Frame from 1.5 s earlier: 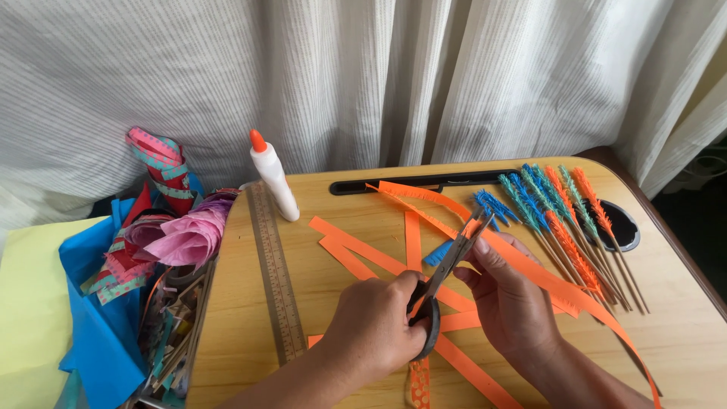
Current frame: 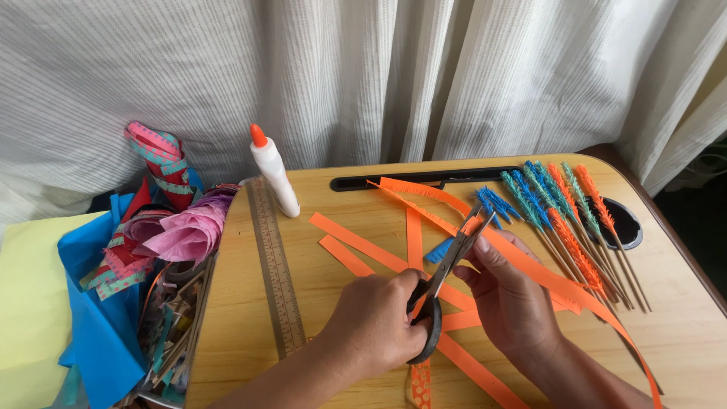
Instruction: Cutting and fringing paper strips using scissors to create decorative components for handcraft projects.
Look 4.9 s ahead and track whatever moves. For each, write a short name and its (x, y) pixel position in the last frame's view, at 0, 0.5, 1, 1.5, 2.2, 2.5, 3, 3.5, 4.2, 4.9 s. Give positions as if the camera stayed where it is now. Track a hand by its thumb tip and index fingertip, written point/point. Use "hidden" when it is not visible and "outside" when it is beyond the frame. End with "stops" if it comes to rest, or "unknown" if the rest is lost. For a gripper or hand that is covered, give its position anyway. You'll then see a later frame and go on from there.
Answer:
left hand: (428, 307)/(421, 302) (428, 306)/(423, 298) (425, 304)/(415, 298) (424, 303)/(411, 303) (423, 303)/(409, 305) (426, 307)/(410, 307) (421, 302)/(406, 303) (418, 302)/(405, 296) (421, 303)/(405, 303) (420, 301)/(404, 304)

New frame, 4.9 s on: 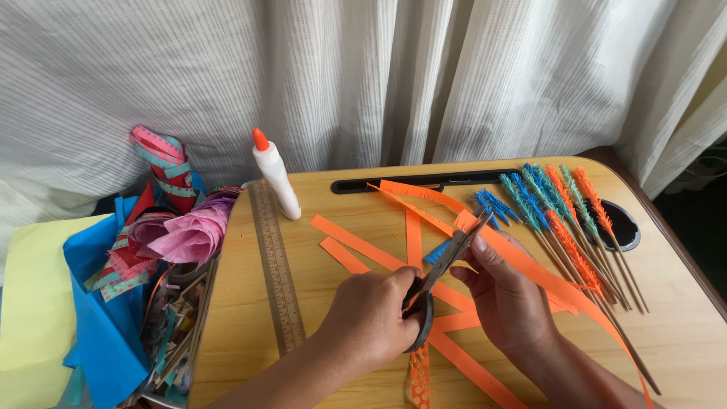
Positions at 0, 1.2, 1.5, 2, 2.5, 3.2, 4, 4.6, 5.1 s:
right hand: (475, 240)/(469, 235) (476, 244)/(486, 240) (475, 245)/(485, 239) stops

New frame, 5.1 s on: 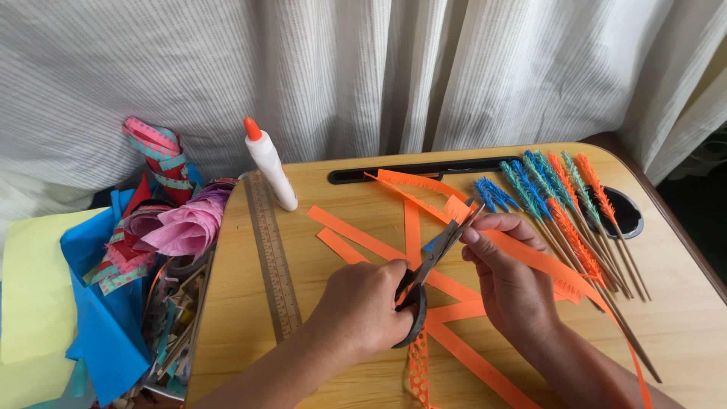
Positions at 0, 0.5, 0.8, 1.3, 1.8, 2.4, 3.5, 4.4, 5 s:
black-handled scissors: (425, 269) (425, 268) (424, 269) (424, 268) (423, 268) (425, 271) (422, 268) (412, 237) (422, 243)
long orange paper strip: (549, 265) (547, 264) (547, 264) (547, 264) (548, 265) (545, 264) (542, 262) (604, 262) (613, 262)
left hand: (413, 294)/(391, 300) (412, 293)/(392, 300) (413, 293)/(389, 299) (411, 294)/(391, 298) (408, 289)/(391, 294) (413, 299)/(389, 306) (410, 299)/(387, 299) (380, 264)/(376, 239) (385, 254)/(389, 240)
right hand: (468, 234)/(478, 229) (469, 234)/(478, 229) (467, 236)/(477, 230) (470, 235)/(479, 229) (470, 234)/(482, 230) (468, 236)/(480, 232) (467, 236)/(478, 232) (569, 191)/(513, 174) (577, 188)/(517, 171)

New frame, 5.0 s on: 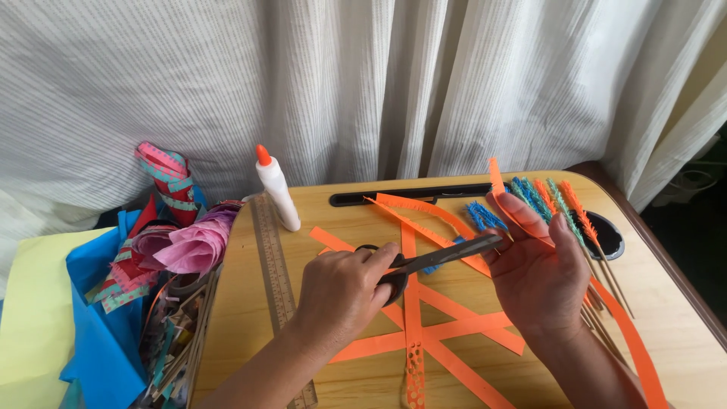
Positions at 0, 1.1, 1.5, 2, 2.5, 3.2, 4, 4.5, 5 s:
black-handled scissors: (418, 262) (428, 271) (426, 265) (419, 256) (403, 248) (378, 231) (428, 283) (434, 294) (435, 293)
long orange paper strip: (592, 281) (575, 272) (590, 270) (585, 268) (549, 272) (503, 299) (565, 269) (540, 285) (533, 289)
left hand: (383, 274)/(388, 260) (401, 274)/(398, 257) (399, 272)/(393, 260) (390, 263)/(384, 261) (419, 281)/(397, 270) (398, 267)/(382, 242) (410, 315)/(403, 312) (422, 321)/(422, 306) (425, 321)/(425, 307)
right hand: (557, 213)/(504, 198) (521, 218)/(493, 205) (543, 215)/(505, 198) (539, 219)/(506, 214) (488, 244)/(504, 226) (431, 287)/(436, 271) (509, 234)/(513, 243) (483, 254)/(479, 260) (477, 261)/(472, 261)

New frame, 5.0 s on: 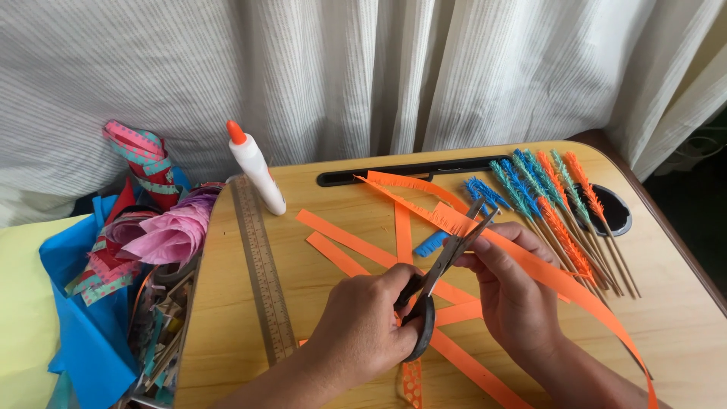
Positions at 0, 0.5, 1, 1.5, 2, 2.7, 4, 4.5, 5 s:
left hand: (423, 307)/(422, 293) (421, 309)/(419, 297) (426, 311)/(424, 300) (425, 310)/(422, 298) (426, 311)/(423, 299) (424, 312)/(422, 300) (414, 302)/(411, 297) (413, 300)/(405, 297) (418, 308)/(417, 293)

